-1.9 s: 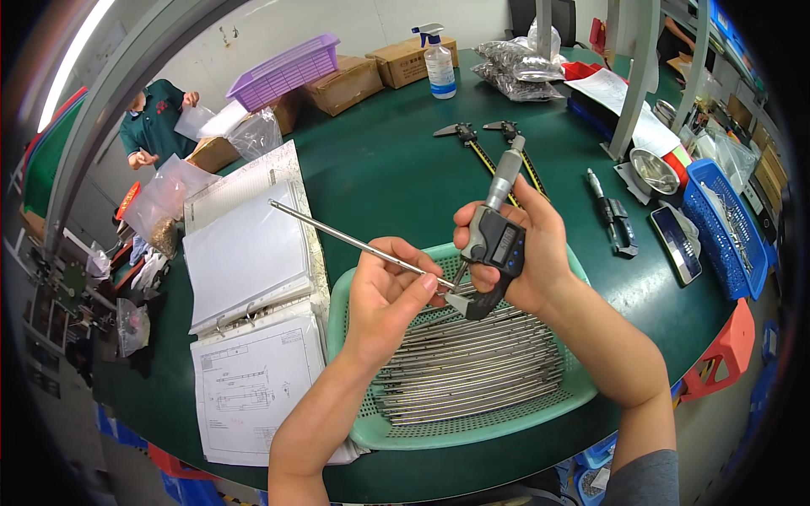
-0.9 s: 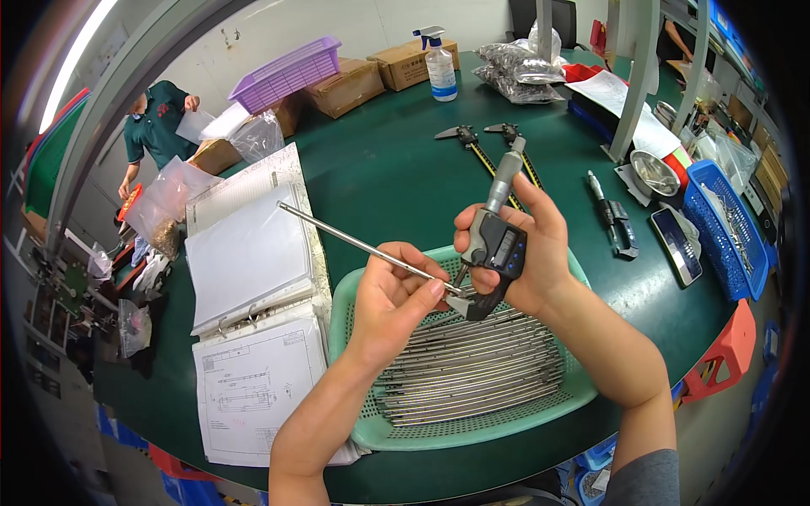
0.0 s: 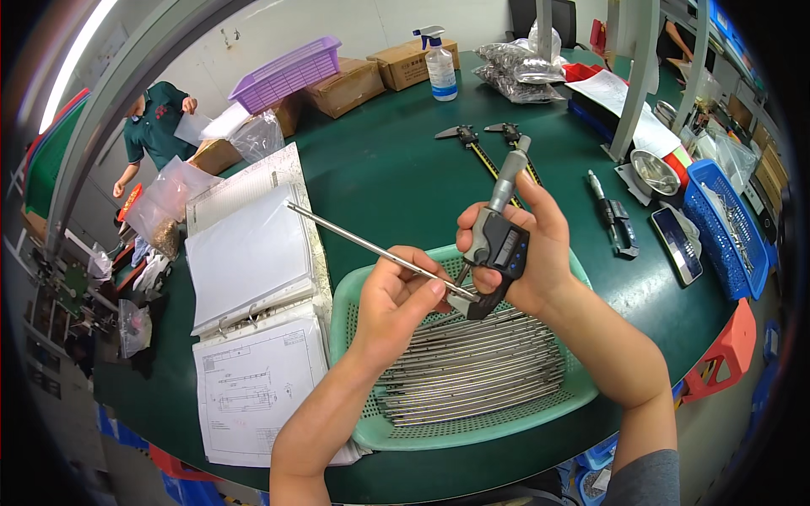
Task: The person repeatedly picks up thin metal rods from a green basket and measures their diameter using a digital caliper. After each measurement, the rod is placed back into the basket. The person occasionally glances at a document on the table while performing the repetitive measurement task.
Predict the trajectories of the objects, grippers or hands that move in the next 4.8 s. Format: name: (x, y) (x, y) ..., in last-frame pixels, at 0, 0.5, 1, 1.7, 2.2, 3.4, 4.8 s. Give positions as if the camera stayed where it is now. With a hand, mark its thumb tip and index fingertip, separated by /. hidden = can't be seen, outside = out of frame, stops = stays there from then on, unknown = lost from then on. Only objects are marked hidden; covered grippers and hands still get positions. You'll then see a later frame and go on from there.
thin steel rod: (383, 253) (387, 255) (391, 254) (421, 231) (424, 236) (405, 228) (416, 239)
gray and black digital micrometer: (497, 235) (496, 232) (496, 231) (517, 227) (518, 235) (485, 210) (502, 226)
left hand: (439, 282)/(432, 266) (429, 275)/(433, 269) (446, 281)/(449, 271) (475, 268)/(469, 260) (476, 272)/(471, 262) (455, 252)/(454, 251) (465, 262)/(464, 260)
right hand: (528, 171)/(470, 222) (525, 176)/(467, 222) (532, 171)/(474, 221) (536, 172)/(500, 197) (539, 171)/(496, 205) (492, 160)/(469, 194) (509, 164)/(476, 200)

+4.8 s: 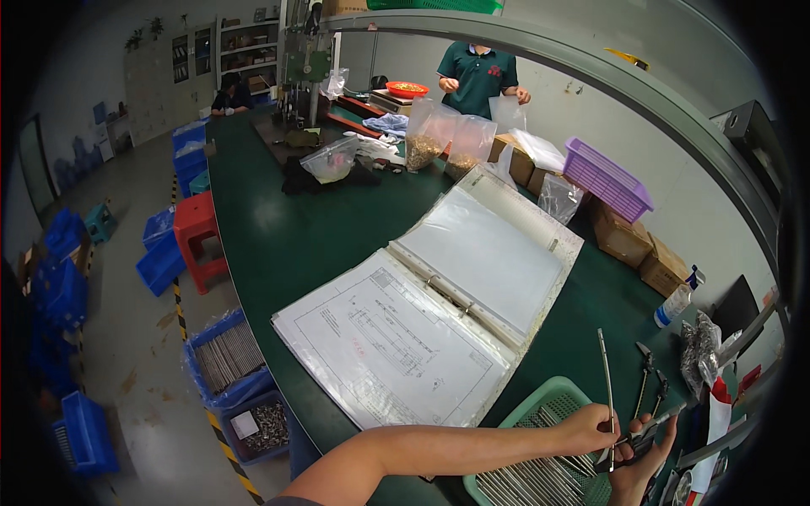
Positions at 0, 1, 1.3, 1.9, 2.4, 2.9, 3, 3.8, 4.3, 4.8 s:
thin steel rod: (610, 401) (596, 405) (596, 407) (596, 408) (597, 412) (596, 415) (596, 415) (596, 418) (596, 421) (597, 426)
left hand: (614, 438)/(613, 436) (604, 431)/(603, 432) (605, 433)/(603, 434) (601, 422)/(600, 423) (602, 428)/(601, 428) (601, 433)/(602, 430) (601, 435)/(602, 431) (601, 427)/(601, 429) stops

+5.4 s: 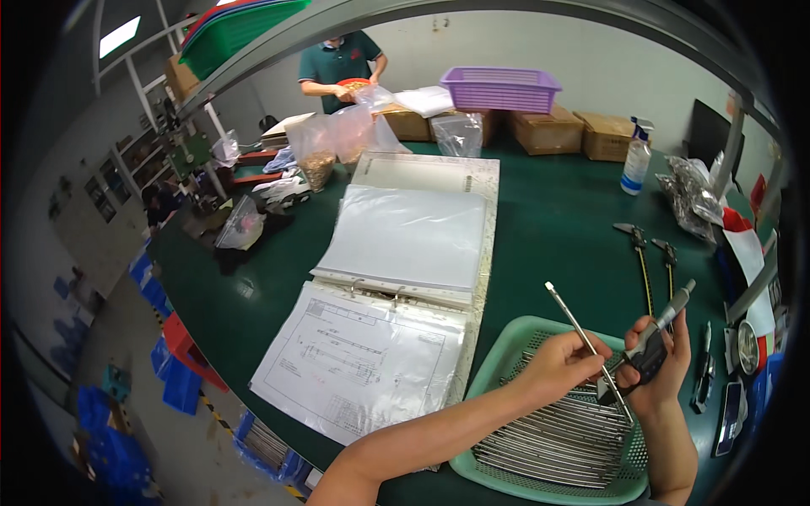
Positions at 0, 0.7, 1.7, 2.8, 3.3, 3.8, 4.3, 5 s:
thin steel rod: (594, 353) (596, 356) (598, 357) (597, 359) (590, 362) (591, 365) (592, 368) (599, 369)

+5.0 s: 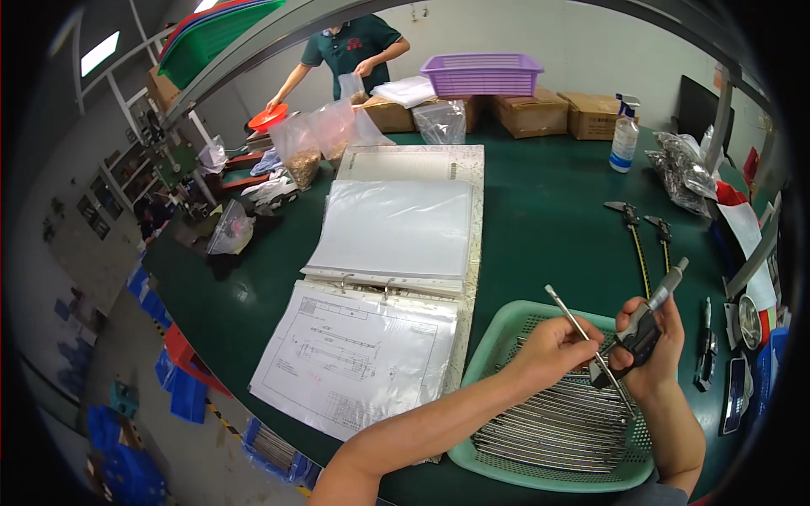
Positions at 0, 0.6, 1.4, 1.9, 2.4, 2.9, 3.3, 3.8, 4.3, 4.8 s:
thin steel rod: (595, 353) (596, 352) (593, 361) (596, 363) (597, 366) (597, 366) (599, 367) (594, 322) (624, 345) (629, 351)
gray and black digital micrometer: (642, 325) (643, 329) (639, 326) (641, 327) (639, 325) (637, 326) (639, 324) (657, 318) (688, 334) (692, 330)
left hand: (596, 346)/(599, 342) (594, 343)/(598, 338) (583, 340)/(590, 341) (589, 347)/(594, 347) (580, 333)/(582, 340) (582, 337)/(584, 341) (587, 345)/(587, 344) (599, 334)/(594, 324) (603, 361)/(612, 350) (588, 375)/(594, 362)
right hand: (674, 287)/(634, 307) (679, 288)/(641, 307) (676, 288)/(627, 310) (677, 289)/(627, 309) (675, 287)/(624, 308) (671, 289)/(622, 306) (678, 286)/(626, 309) (647, 318)/(646, 301) (661, 326)/(670, 317) (674, 320)/(687, 307)

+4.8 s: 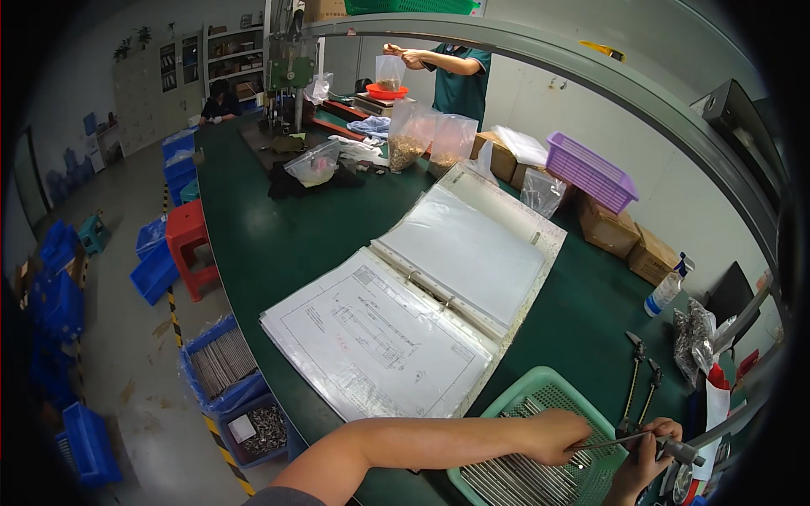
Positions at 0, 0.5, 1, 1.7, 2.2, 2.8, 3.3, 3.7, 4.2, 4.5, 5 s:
thin steel rod: (607, 443) (611, 381) (575, 383) (569, 376) (572, 384) (582, 408) (582, 414) (579, 414) (579, 408) (578, 410) (577, 404)
gray and black digital micrometer: (658, 445) (650, 437) (623, 433) (617, 429) (626, 424) stops
left hand: (566, 450)/(576, 442) (598, 361)/(561, 316) (587, 394)/(583, 399) (582, 380)/(577, 386) (584, 391)/(581, 394) (590, 426)/(584, 423) (588, 430)/(586, 429) (581, 440)/(581, 427) (584, 431)/(580, 419) (582, 441)/(584, 428) (582, 434)/(580, 424)
right hand: (650, 432)/(662, 428) (657, 424)/(663, 414) (627, 418)/(631, 412) (614, 421)/(619, 413) (663, 411)/(626, 407) (655, 411)/(628, 414) (662, 410)/(625, 415) stops

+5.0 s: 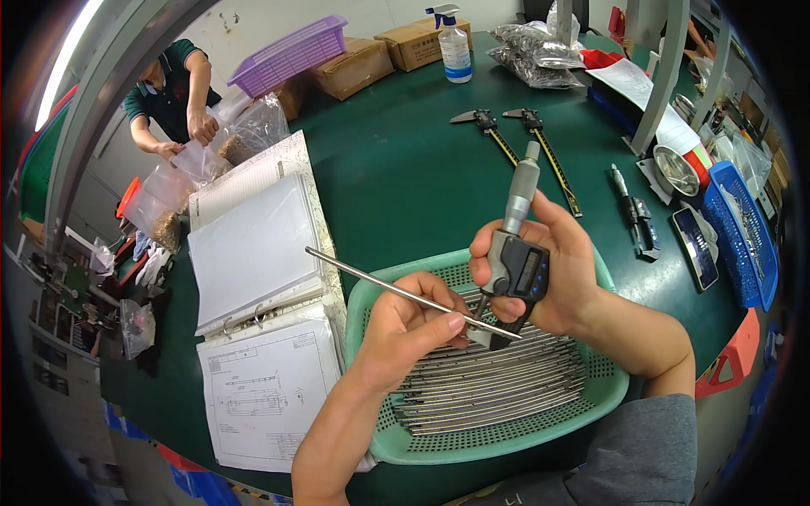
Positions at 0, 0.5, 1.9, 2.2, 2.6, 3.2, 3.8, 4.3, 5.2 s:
thin steel rod: (413, 296) (410, 296) (392, 288) (396, 287) (400, 267) stops
gray and black digital micrometer: (516, 254) (515, 254) (517, 253) (520, 252) (533, 248) (529, 247) (528, 250) stops
left hand: (459, 318)/(449, 304) (466, 326)/(458, 308) (457, 313)/(446, 300) (467, 319)/(458, 301) (480, 305)/(469, 291) (479, 303)/(473, 275) (477, 305)/(466, 286) stops
right hand: (540, 183)/(481, 249) (538, 183)/(482, 250) (543, 183)/(483, 248) (549, 179)/(487, 244) (558, 182)/(515, 231) (557, 175)/(513, 226) (552, 179)/(513, 228) (547, 182)/(510, 230) (540, 189)/(506, 230)

